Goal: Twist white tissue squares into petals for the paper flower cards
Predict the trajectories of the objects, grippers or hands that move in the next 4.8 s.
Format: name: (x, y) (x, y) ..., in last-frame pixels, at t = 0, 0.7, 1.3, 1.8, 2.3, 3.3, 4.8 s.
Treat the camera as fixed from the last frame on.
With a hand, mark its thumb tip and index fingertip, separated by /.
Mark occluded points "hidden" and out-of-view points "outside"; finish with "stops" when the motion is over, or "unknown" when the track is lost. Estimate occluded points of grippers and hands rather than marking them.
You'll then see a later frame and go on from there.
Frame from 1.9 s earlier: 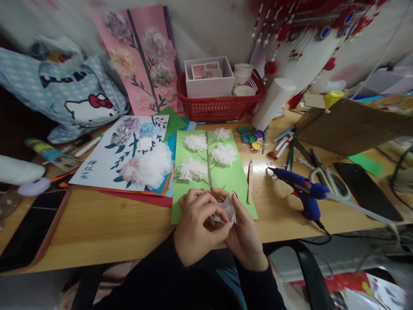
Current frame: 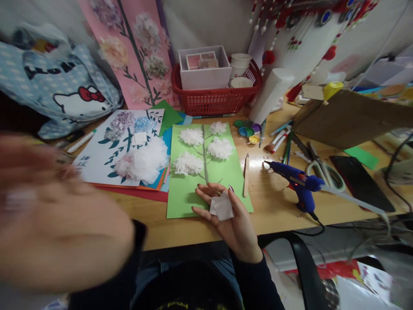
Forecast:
stack of white tissue squares: (221, 207) (226, 202) (223, 207) (220, 206) (206, 208) (198, 198) (193, 199)
right hand: (227, 187)/(213, 188) (232, 185)/(213, 188) (232, 184)/(212, 187) (224, 190)/(217, 187) (208, 203)/(207, 221) (197, 198)/(194, 207) (198, 198)/(196, 215)

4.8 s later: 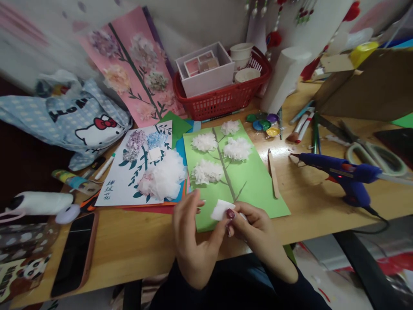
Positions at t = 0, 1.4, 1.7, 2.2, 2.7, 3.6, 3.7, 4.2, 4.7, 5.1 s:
stack of white tissue squares: (222, 210) (220, 212) (216, 216) (215, 217) (215, 226) (230, 218) (234, 220) (247, 222) (243, 226) (249, 221)
thin white tissue square: hidden (206, 207) (184, 197) hidden hidden hidden hidden hidden hidden hidden
thin white tissue square: hidden hidden hidden hidden hidden (192, 219) (192, 218) (205, 236) (219, 223) (221, 213)
left hand: (219, 214)/(206, 193) (194, 204)/(199, 208) (174, 192)/(175, 198) (210, 223)/(211, 219) (211, 214)/(213, 222) (198, 206)/(193, 230) (195, 200)/(196, 231) (212, 212)/(203, 222) (216, 207)/(216, 223) (215, 222)/(204, 212)
right hand: (227, 210)/(228, 227) (221, 216)/(226, 229) (221, 216)/(225, 229) (219, 223)/(217, 231) (220, 229)/(224, 240) (232, 218)/(240, 232) (234, 219)/(244, 233) (232, 219)/(246, 225) (223, 221)/(223, 226) (227, 214)/(229, 221)

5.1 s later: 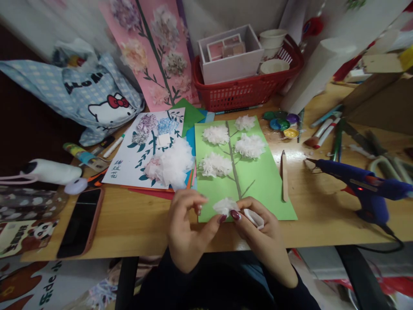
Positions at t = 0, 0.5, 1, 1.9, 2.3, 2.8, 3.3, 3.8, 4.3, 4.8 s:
stack of white tissue squares: (254, 219) (254, 219) (253, 217) (253, 219) (253, 219) (250, 221) (248, 222) (245, 222) (263, 215) (258, 219)
thin white tissue square: (225, 207) (230, 208) (231, 209) (229, 209) (228, 208) (225, 209) (215, 207) (212, 220) (156, 175) (154, 187)
left hand: (219, 214)/(210, 204) (220, 211)/(231, 206) (222, 213)/(233, 209) (219, 212)/(232, 204) (217, 212)/(230, 202) (225, 213)/(230, 207) (206, 194)/(208, 201) (217, 207)/(219, 212) (162, 174)/(159, 164) (242, 201)/(247, 191)
right hand: (232, 209)/(232, 216) (235, 212)/(229, 214) (234, 208)/(229, 213) (231, 210)/(226, 214) (230, 210)/(225, 212) (226, 215)/(222, 217) (226, 215)/(223, 223) (225, 217)/(222, 221) (261, 192)/(244, 200) (263, 188)/(237, 202)

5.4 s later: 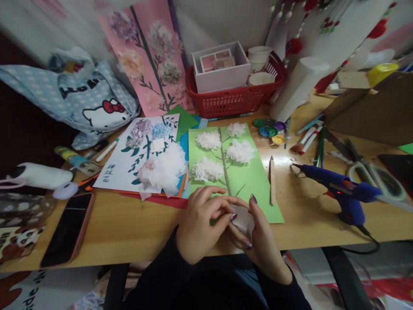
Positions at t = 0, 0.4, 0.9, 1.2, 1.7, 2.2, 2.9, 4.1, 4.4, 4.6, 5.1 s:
stack of white tissue squares: (242, 220) (239, 222) (241, 223) (239, 224) (243, 236) (239, 243) hidden (239, 235) stops
thin white tissue square: hidden hidden hidden (230, 208) (215, 219) (216, 230) (215, 219) (215, 217) (213, 217) (214, 217) (214, 224)
left hand: (226, 210)/(229, 214) (227, 208)/(235, 209) (232, 223)/(240, 221) (219, 211)/(222, 218) (218, 223)/(208, 232) (228, 245)/(211, 245) (207, 227)/(216, 223) (204, 224)/(212, 225) (201, 221)/(208, 223) (191, 213)/(195, 216) (204, 224)/(214, 228)
right hand: (246, 194)/(217, 199) (244, 197)/(213, 207) (249, 194)/(215, 195) (239, 198)/(217, 200) (224, 229)/(227, 244) (218, 235)/(224, 254) (220, 223)/(208, 234) (217, 223)/(205, 229) (218, 222)/(206, 231) (218, 222)/(208, 233) (219, 224)/(210, 237)

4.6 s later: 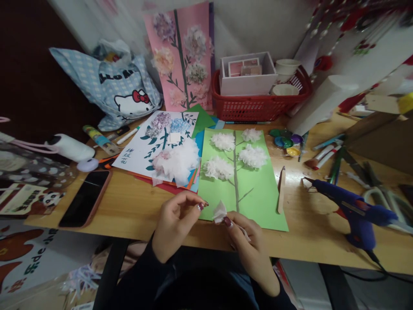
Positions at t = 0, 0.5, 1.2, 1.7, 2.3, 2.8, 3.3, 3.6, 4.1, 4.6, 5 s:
left hand: (200, 203)/(203, 206) (212, 215)/(220, 220) (203, 213)/(211, 217) (185, 195)/(186, 194) (181, 187)/(185, 188) (216, 215)/(217, 205) (179, 182)/(179, 185) (180, 188)/(183, 177) (212, 214)/(222, 217) stops
right hand: (225, 217)/(212, 227) (225, 218)/(214, 230) (226, 218)/(215, 232) (227, 217)/(217, 232) (228, 216)/(218, 231) (227, 216)/(220, 232) (226, 216)/(216, 229) (226, 214)/(216, 228) (225, 215)/(212, 225) stops

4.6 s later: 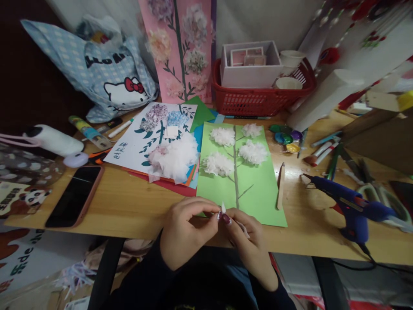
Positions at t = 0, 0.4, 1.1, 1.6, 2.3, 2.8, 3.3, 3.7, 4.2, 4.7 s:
stack of white tissue squares: (243, 228) hidden hidden (245, 230) (254, 224) (261, 220) stops
thin white tissue square: (223, 210) (223, 210) (222, 211) (215, 206) (218, 216) (169, 158) hidden hidden hidden hidden
left hand: (214, 212)/(222, 215) (213, 213)/(223, 214) (213, 212)/(223, 214) (202, 204)/(203, 206) (218, 212)/(214, 210) (164, 153)/(160, 146) (254, 224)/(252, 213) (244, 212)/(251, 214) (241, 209)/(240, 216) (222, 190)/(212, 200)
right hand: (222, 215)/(212, 226) (225, 214)/(213, 225) (224, 214)/(212, 223) (226, 213)/(213, 225) (223, 216)/(216, 235) (258, 198)/(251, 210) (268, 191)/(247, 187) (269, 190)/(248, 186) (273, 191)/(250, 191) (254, 202)/(238, 200)

